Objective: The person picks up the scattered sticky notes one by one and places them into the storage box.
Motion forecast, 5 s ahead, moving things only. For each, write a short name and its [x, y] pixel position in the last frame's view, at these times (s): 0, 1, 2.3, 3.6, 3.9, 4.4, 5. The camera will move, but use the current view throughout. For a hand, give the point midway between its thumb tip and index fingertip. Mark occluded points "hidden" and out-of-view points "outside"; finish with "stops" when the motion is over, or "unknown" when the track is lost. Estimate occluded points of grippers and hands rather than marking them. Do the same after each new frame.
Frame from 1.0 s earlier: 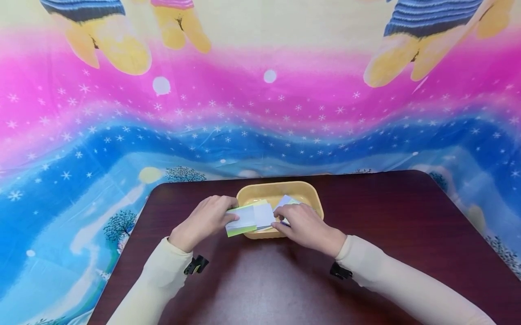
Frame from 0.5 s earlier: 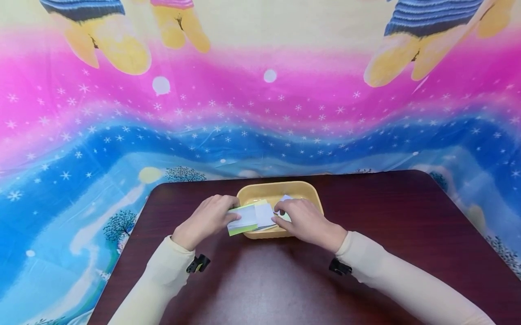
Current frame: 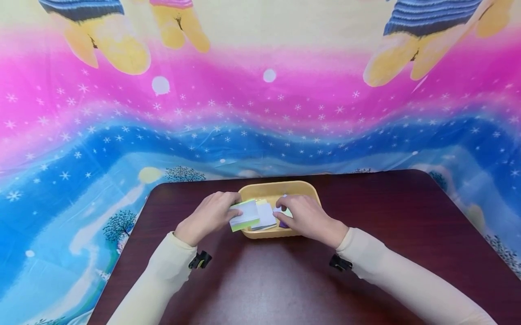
white sticky note pad with green edge: [244, 215] [249, 210] [257, 209] stops
left hand: [244, 210] [248, 207] [257, 206] [262, 204] stops
right hand: [278, 213] [280, 209] [286, 205] stops

